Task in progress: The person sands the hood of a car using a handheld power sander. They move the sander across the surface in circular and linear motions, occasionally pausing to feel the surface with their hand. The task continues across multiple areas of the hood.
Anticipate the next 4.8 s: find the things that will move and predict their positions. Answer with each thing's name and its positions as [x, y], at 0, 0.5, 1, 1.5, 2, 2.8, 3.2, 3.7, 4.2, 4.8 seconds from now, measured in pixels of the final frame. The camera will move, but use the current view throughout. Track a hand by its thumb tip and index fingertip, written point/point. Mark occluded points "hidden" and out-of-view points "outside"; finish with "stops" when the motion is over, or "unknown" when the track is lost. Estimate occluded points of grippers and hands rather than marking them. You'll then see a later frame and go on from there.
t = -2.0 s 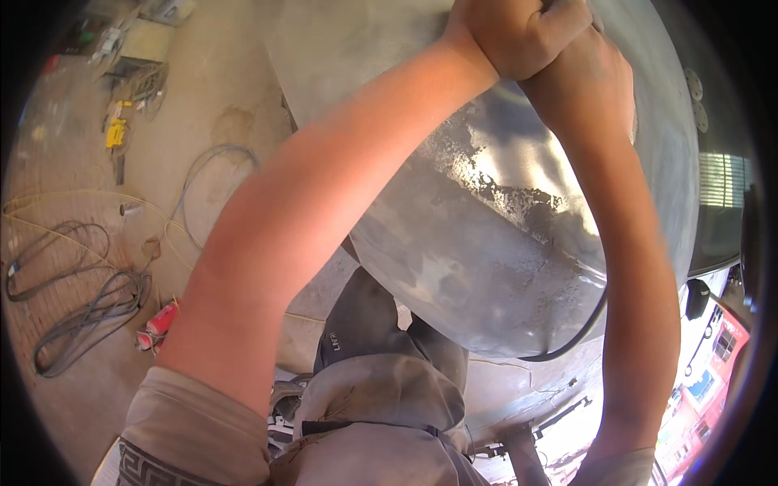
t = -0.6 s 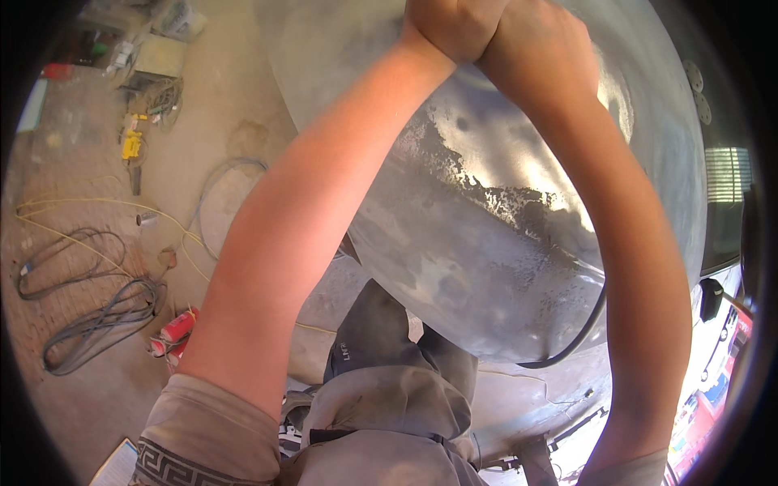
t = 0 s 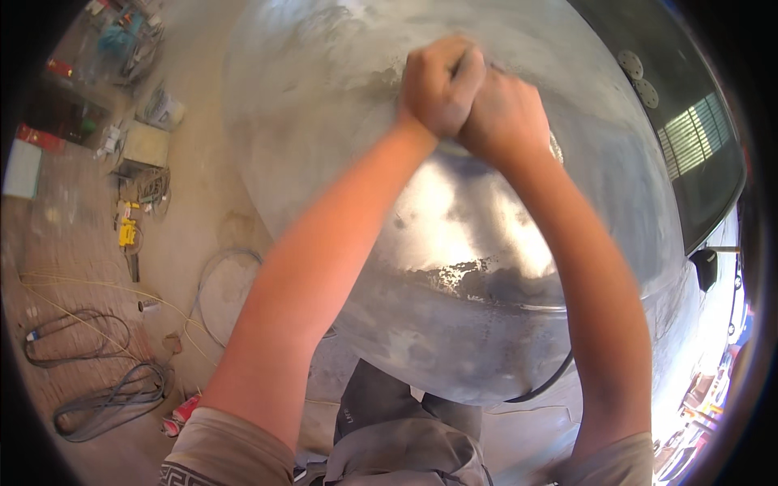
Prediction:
blue pneumatic orbital sander: [462, 128] [488, 107] [491, 121] [442, 175] [414, 192] [485, 186] [518, 184] [495, 231] [477, 268] [517, 269]
gray air hose: [553, 380] [569, 378] [573, 378] [558, 375] [526, 363] [510, 380] [590, 350] [619, 344] [602, 337] [595, 346]
left hand: [477, 61]/[475, 73] [507, 55]/[503, 68] [515, 63]/[512, 76] [453, 110]/[458, 117] [418, 123]/[431, 130] [439, 209]/[445, 209] [535, 130]/[530, 117] [505, 158]/[504, 183] [478, 181]/[496, 186] [516, 188]/[514, 202]
right hand: [465, 106]/[468, 112] [483, 102]/[489, 97] [489, 105]/[496, 105] [440, 152]/[445, 159] [415, 166]/[419, 167] [428, 246]/[432, 245] [490, 199]/[493, 169] [491, 241]/[488, 221] [480, 274]/[465, 249] [497, 265]/[488, 230]

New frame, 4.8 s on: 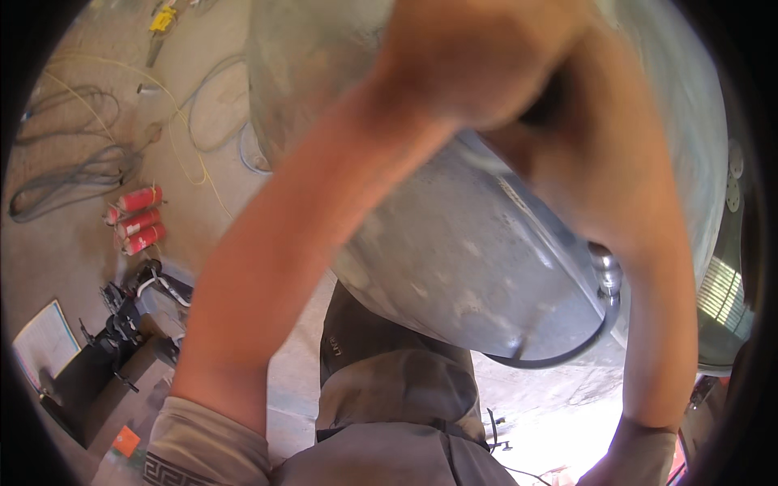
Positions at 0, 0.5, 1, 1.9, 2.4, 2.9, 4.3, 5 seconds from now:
blue pneumatic orbital sander: [535, 122] [538, 93] [584, 208] [602, 168] [550, 168] [557, 185] [530, 156] [510, 136]
gray air hose: [577, 350] [566, 350] [559, 409] [463, 387] [500, 403] hidden hidden hidden
left hand: outside/[575, 24] outside [671, 131]/[640, 152] [681, 172]/[668, 174] [662, 197]/[639, 204] [667, 236]/[635, 226] [664, 221]/[617, 194] [665, 189]/[620, 180]
right hand: [505, 105]/[517, 27] [494, 64]/[506, 5] [574, 184]/[602, 157] [600, 149]/[609, 159] [551, 132]/[557, 143] [563, 175]/[591, 196] [524, 160]/[578, 187] [516, 152]/[578, 173]

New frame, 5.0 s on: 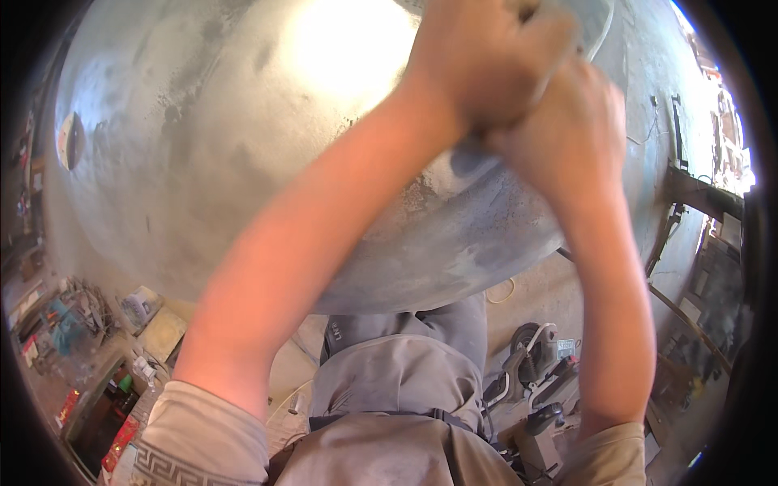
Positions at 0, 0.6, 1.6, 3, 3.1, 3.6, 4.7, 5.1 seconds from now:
blue pneumatic orbital sander: [498, 128] [489, 119] [503, 106] [469, 137] [465, 140] [484, 179] hidden hidden
gray air hose: hidden hidden hidden hidden hidden [634, 223] [623, 216] [620, 214]
left hand: [566, 33]/[542, 54] [546, 16]/[530, 44] [538, 1]/[524, 23] [495, 7]/[507, 70] outside/[489, 56] [491, 38]/[484, 72] [350, 34]/[405, 43] [312, 60]/[381, 60]
right hand: [495, 115]/[512, 66] [495, 106]/[514, 85] [501, 80]/[512, 61] [470, 119]/[472, 76] [469, 119]/[469, 85] [477, 139]/[481, 125] [401, 122]/[392, 106] [397, 126]/[380, 111]

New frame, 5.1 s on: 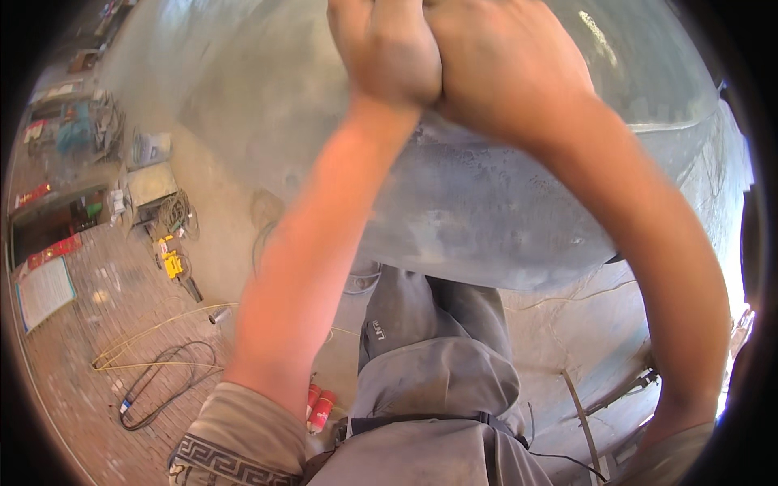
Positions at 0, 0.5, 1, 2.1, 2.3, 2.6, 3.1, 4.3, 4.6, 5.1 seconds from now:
blue pneumatic orbital sander: hidden [497, 27] [554, 42] [588, 40] [625, 111] [617, 98] [636, 117] [640, 107] [639, 93] [651, 106]
gray air hose: [615, 259] [635, 248] [663, 220] [707, 115] [722, 166] [722, 158] [725, 177] [725, 187] [695, 207] [728, 184]
left hand: outside outside outside outside [648, 50]/[631, 43] [650, 30]/[637, 30] [669, 48]/[658, 46] [671, 46]/[663, 46] [668, 31]/[663, 34] [684, 55]/[677, 55]
right hand: [436, 53]/[431, 40] [485, 8]/outside [541, 47]/[546, 26] [572, 37]/[576, 33] [594, 91]/[590, 80] [596, 70]/[597, 64] [611, 73]/[613, 73] [627, 70]/[627, 65] [628, 56]/[627, 47] [643, 79]/[645, 70]

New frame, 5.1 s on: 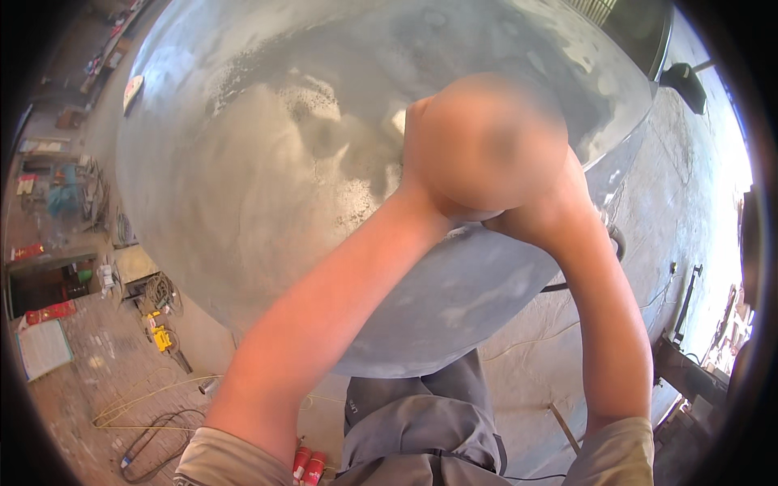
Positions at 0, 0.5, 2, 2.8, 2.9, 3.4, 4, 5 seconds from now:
blue pneumatic orbital sander: [480, 194] [489, 146] [401, 242] [384, 225] [385, 222] [390, 207] hidden [390, 244]
gray air hose: [617, 245] [630, 211] hidden hidden hidden hidden [520, 275] [529, 298]
left hand: [515, 106]/[528, 100] [515, 60]/[523, 67] [426, 182]/[445, 173] [386, 153]/[401, 136] [389, 171]/[406, 155] [399, 151]/[417, 142] [369, 145]/[388, 129] [376, 164]/[410, 153]
right hand: [479, 158]/[484, 144] [479, 126]/[486, 114] [400, 205]/[406, 194] [385, 209]/[377, 180] [386, 220]/[376, 184] [389, 191]/[394, 179] [377, 198]/[373, 176] [377, 216]/[377, 198]

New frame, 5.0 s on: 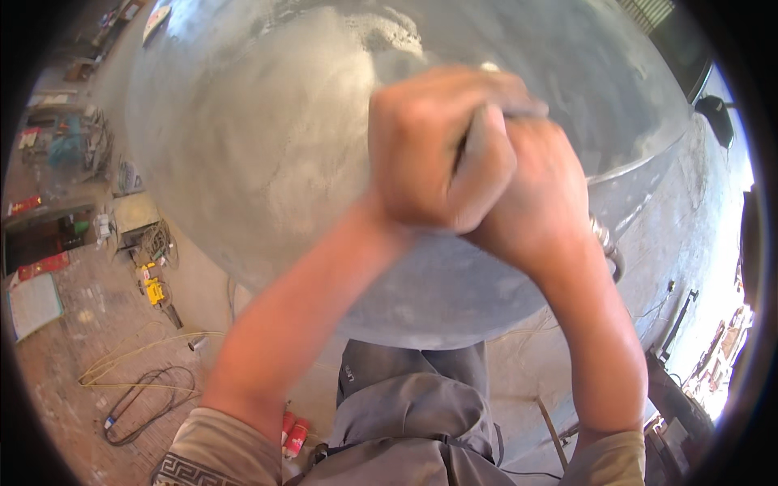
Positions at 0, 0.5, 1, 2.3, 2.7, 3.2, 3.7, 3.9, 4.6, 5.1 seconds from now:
blue pneumatic orbital sander: [474, 194] [465, 196] [457, 197] [456, 111] [436, 58] [413, 83] [315, 94] [363, 96] [397, 135] [406, 144]
gray air hose: [616, 267] [611, 272] [605, 276] [549, 328] [528, 256] [463, 318] [366, 308] [337, 293] [342, 412] [404, 417]
left hand: [492, 97]/[517, 99] [482, 52]/[492, 27] [472, 104]/[499, 103] [465, 48]/[439, 11] [486, 12]/[394, 21] [444, 70]/[346, 54] [330, 99]/[276, 56] [367, 106]/[323, 43] [443, 133]/[398, 89] [426, 124]/[373, 107]
right hand: [450, 163]/[456, 143] [437, 155]/[450, 130] [446, 173]/[448, 160] [419, 115]/[406, 63] [411, 73]/[387, 26] [397, 182]/[414, 82] [435, 356]/[449, 322] [397, 345]/[404, 310] [401, 436]/[408, 414] [462, 418]/[463, 397]

